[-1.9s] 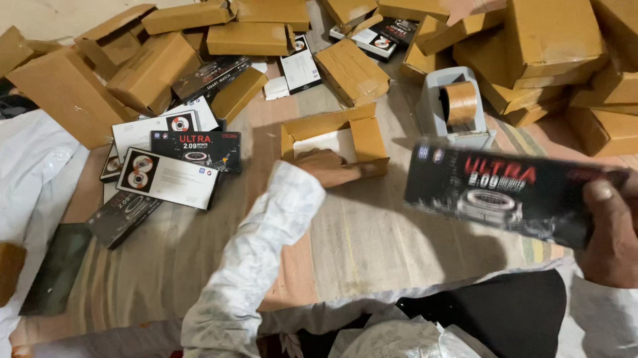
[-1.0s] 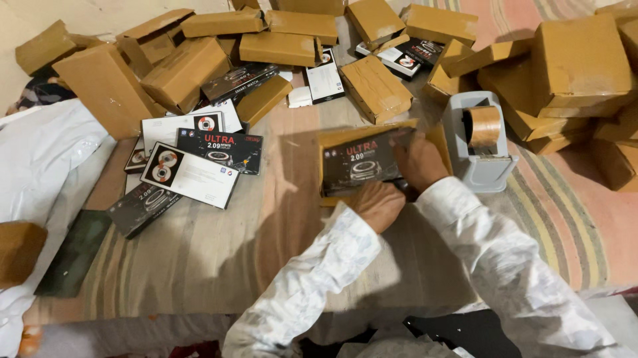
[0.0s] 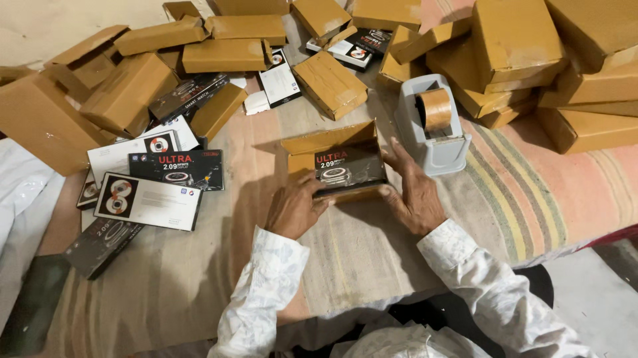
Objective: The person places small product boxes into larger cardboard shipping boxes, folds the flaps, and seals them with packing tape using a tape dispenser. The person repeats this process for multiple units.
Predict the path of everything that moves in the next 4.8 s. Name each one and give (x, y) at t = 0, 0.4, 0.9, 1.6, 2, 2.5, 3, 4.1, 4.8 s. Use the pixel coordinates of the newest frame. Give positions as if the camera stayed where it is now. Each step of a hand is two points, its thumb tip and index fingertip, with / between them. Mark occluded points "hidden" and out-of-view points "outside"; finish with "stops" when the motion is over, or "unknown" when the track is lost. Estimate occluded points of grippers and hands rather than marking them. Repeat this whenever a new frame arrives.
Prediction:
black ULTRA smartwatch box: (347, 169) (339, 156) hidden hidden hidden hidden hidden hidden hidden
brown cardboard box with top flaps: (334, 165) (342, 163) (342, 170) (355, 161) (353, 169) stops
left hand: (333, 206)/(326, 189) (350, 178)/(324, 126) (363, 198)/(339, 154) (407, 172)/(372, 136) (421, 166)/(381, 136) (423, 160)/(378, 132) (419, 161)/(382, 132) (421, 159)/(386, 131) (430, 157)/(395, 127)
right hand: (383, 183)/(395, 139) (383, 164)/(391, 151) (382, 160)/(384, 137) (409, 205)/(416, 179) (455, 127)/(477, 111) (441, 115)/(464, 92) (447, 156)/(461, 148) (447, 154)/(450, 162) (444, 162)/(445, 173)

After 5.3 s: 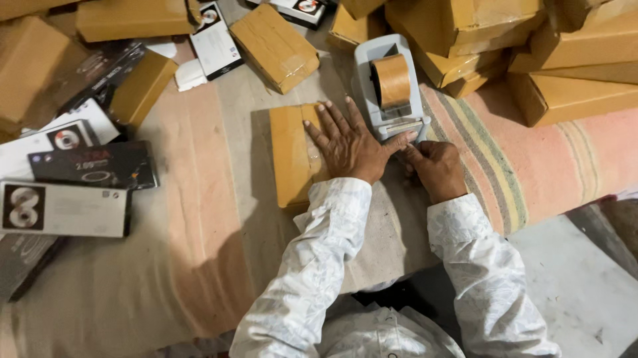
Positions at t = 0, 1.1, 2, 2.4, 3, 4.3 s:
brown cardboard box with top flaps: (302, 156) (311, 229) (299, 243) (319, 237) (311, 233) (275, 175)
left hand: (411, 135)/(343, 95) (304, 170)/(277, 156) (281, 175)/(280, 183) (310, 179)/(290, 158) (306, 174)/(295, 177) (281, 142)/(260, 143)
right hand: (407, 146)/(407, 161) (378, 214)/(387, 224) (319, 204)/(336, 202) (328, 212)/(350, 196) (293, 269)/(311, 192) (301, 147)/(312, 128)

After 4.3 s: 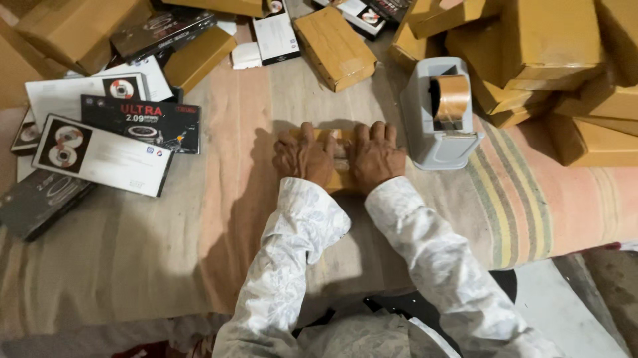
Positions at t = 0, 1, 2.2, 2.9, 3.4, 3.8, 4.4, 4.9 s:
brown cardboard box with top flaps: (337, 159) (337, 170) outside stops
slim brown cardboard box with end flap: (199, 59) (199, 59) (199, 59) (199, 59) (195, 52) (196, 44) (257, 50) (335, 148)
left hand: (332, 136)/(308, 132) (280, 137)/(283, 137) (287, 147)/(284, 149) (231, 95)/(218, 82) (204, 83)/(188, 70) (202, 81)/(191, 79) (237, 90)/(237, 75) (290, 150)/(266, 138)
right hand: (348, 144)/(362, 129) (360, 206)/(374, 138) unknown

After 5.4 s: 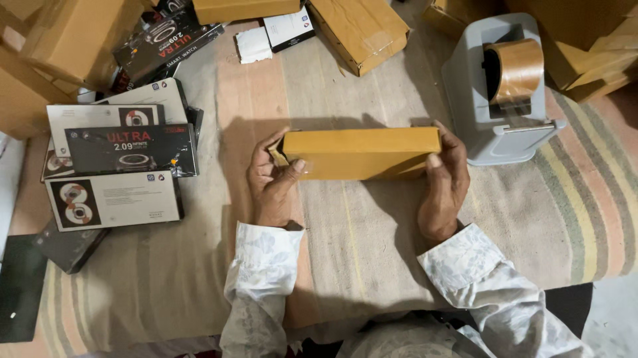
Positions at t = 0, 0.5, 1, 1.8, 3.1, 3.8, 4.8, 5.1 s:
slim brown cardboard box with end flap: (359, 153) (364, 170) (369, 190) (313, 137) (327, 163) (318, 165) (311, 174) (306, 173)
left hand: (302, 160)/(286, 128) (290, 168)/(286, 139) (293, 192)/(305, 166) (338, 181)/(339, 94) (352, 200)/(348, 121) (341, 200)/(340, 124) (369, 128)/(355, 134) (366, 125)/(357, 124)
right hand: (431, 161)/(430, 128) (441, 146)/(430, 133) (477, 150)/(445, 126) (395, 161)/(412, 136) (387, 183)/(384, 173) (372, 198)/(375, 173) (364, 212)/(370, 195) (369, 205)/(376, 190)

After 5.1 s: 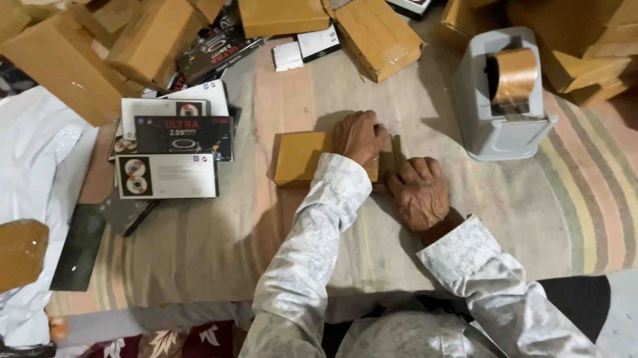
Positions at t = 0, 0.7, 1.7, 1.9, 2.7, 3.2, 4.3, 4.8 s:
slim brown cardboard box with end flap: (327, 159) (328, 159) (323, 159) (327, 165) (357, 168) (405, 173) (431, 167) (438, 174)
black ULTRA smartwatch box with white back: (166, 177) (170, 180) (418, 145) (423, 126) (521, 110) (529, 91) (439, 142) hidden
left hand: (382, 124)/(374, 123) (182, 176)/(156, 200) (364, 136)/(363, 123) (365, 135)/(360, 128) (378, 91)/(375, 104) (372, 94)/(391, 105) (392, 131)/(391, 129) (402, 135)/(406, 117)
right hand: (379, 189)/(386, 177) (385, 174)/(388, 168) (450, 141)/(452, 126) (451, 143)/(451, 131) (543, 136)/(600, 97) (538, 116)/outside (466, 150)/(493, 125) (490, 135)/(475, 128)

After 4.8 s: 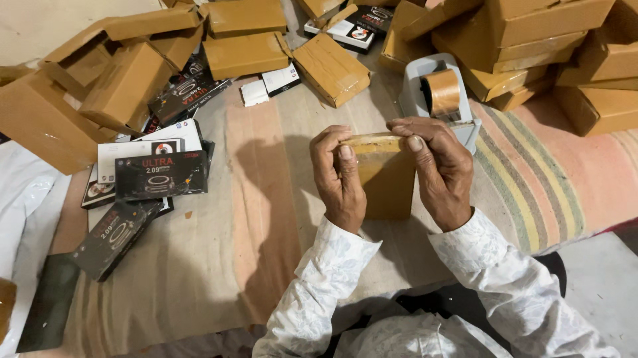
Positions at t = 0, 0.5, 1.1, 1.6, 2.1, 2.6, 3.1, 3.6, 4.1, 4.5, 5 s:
slim brown cardboard box with end flap: (379, 176) (377, 177) (373, 177) (338, 163) (340, 171) (345, 168) (341, 170) (345, 170) (341, 176) (330, 204) (331, 206)
left hand: (345, 148)/(346, 133) (344, 142)/(352, 135) (411, 192)/(343, 151) (372, 188)/(386, 137) (393, 188)/(397, 143) (403, 177)/(400, 149) (397, 172)/(402, 150) (403, 176)/(403, 144) (400, 183)/(394, 138) (382, 236)/(374, 158) (379, 243)/(364, 161)
right hand: (411, 140)/(400, 136) (403, 140)/(397, 133) (408, 166)/(398, 143) (391, 167)/(394, 170) (460, 103)/(479, 95) (438, 102)/(449, 92) (456, 121)/(473, 111) (450, 142)/(451, 147) (434, 162)/(441, 165) (396, 207)/(389, 162) (379, 210)/(384, 174)

